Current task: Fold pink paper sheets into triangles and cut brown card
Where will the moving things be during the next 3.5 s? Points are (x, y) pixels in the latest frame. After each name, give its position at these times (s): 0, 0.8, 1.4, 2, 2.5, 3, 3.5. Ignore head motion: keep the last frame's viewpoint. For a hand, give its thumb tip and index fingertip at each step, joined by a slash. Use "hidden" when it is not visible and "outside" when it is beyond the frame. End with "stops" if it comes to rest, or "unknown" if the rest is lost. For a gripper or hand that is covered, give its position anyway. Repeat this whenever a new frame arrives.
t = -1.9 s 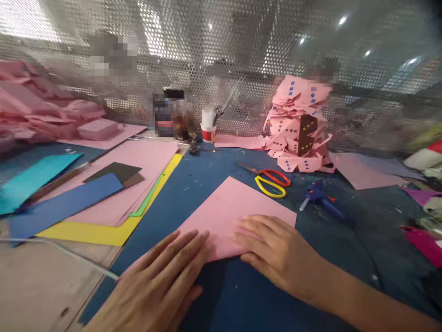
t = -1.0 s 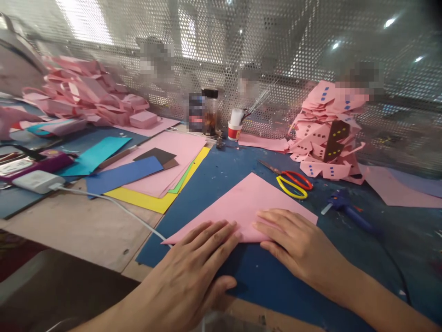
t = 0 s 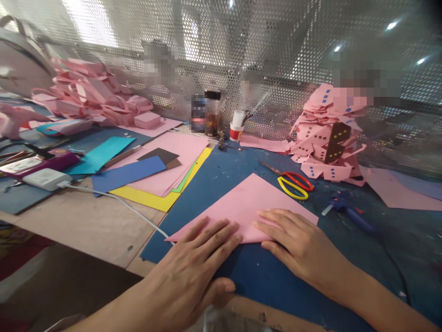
left hand: (230, 285)/(245, 240) (213, 280)/(230, 242) (199, 269)/(216, 239) (198, 270)/(213, 242) (199, 273)/(212, 241) (208, 274)/(222, 244) (213, 271)/(229, 241)
right hand: (268, 241)/(257, 225) (268, 242)/(255, 224) (267, 243)/(256, 226) (251, 259)/(242, 232) stops

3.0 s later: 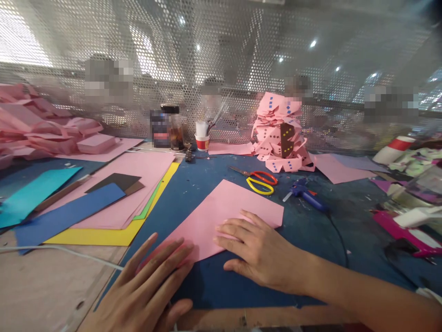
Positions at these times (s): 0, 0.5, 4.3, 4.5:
folded pink paper sheet: (213, 219) (213, 219) (225, 217) (227, 218)
right hand: (226, 269)/(215, 242) (226, 269)/(216, 242) (284, 232)/(274, 232) (281, 227)/(272, 228)

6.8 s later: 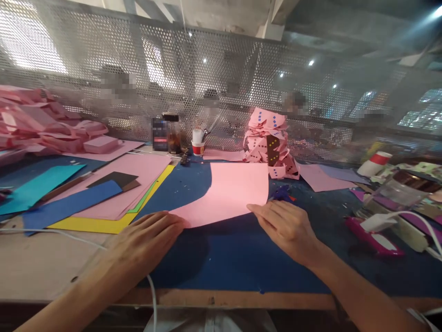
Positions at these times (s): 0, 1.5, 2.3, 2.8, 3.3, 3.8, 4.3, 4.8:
folded pink paper sheet: (230, 196) (229, 205) (228, 206) (226, 207) stops
left hand: (177, 234)/(187, 229) (223, 228)/(224, 226) (206, 228)/(216, 225) (207, 228)/(207, 224) (195, 230)/(203, 226) (187, 232)/(197, 226) (173, 232)/(185, 225) (166, 233)/(178, 224)
right hand: (261, 218)/(248, 210) (240, 247)/(231, 236) stops

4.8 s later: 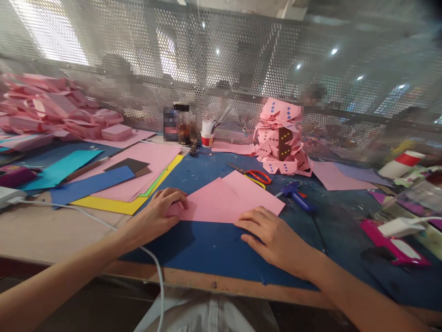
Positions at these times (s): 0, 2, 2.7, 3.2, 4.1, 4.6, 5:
folded pink paper sheet: (229, 198) (228, 199) (228, 199) (229, 200) (223, 201) (226, 187) (228, 159)
left hand: (173, 218)/(184, 210) (154, 217)/(174, 205) (178, 215)/(185, 203) (190, 206)/(192, 192) (202, 185)/(201, 185) (216, 179)/(212, 182) (202, 161)/(203, 160)
right hand: (245, 237)/(235, 228) (245, 237)/(235, 228) (249, 229)/(242, 222) (249, 228)/(242, 221) (250, 226)/(243, 220) (257, 213)/(250, 206) (268, 186)/(275, 175)

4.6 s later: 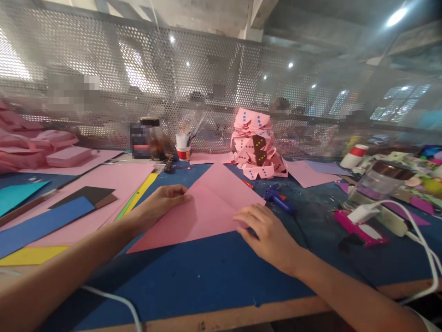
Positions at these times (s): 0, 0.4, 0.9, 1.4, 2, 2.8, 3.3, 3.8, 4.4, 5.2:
folded pink paper sheet: (207, 205) (205, 176) (202, 167) (198, 176) (209, 173) (199, 251) (199, 222) (201, 222) (201, 223) (200, 218)
left hand: (195, 198)/(192, 201) (176, 181)/(178, 180) (167, 172)/(172, 171) (164, 171)/(170, 175) (159, 171)/(162, 169) (160, 246)/(174, 239) (159, 240)/(169, 239) (164, 237)/(164, 238) (165, 239)/(163, 245) (164, 239)/(162, 244)
right hand: (242, 227)/(234, 221) (249, 197)/(255, 184) (241, 178)/(242, 188) (241, 181)/(241, 189) (247, 178)/(243, 177) (240, 238)/(228, 239) (238, 240)/(236, 235) (236, 228)/(238, 229) (236, 227)/(237, 230) (237, 225)/(247, 232)

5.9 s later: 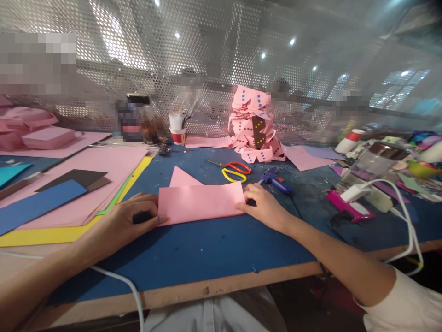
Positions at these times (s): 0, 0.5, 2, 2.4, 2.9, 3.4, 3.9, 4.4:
left hand: (166, 217)/(157, 224) (167, 216)/(155, 223) (166, 214)/(157, 219) (168, 215)/(173, 202) (163, 220)/(180, 217) (168, 230)/(186, 220) (169, 230)/(187, 218) (173, 236)/(190, 220)

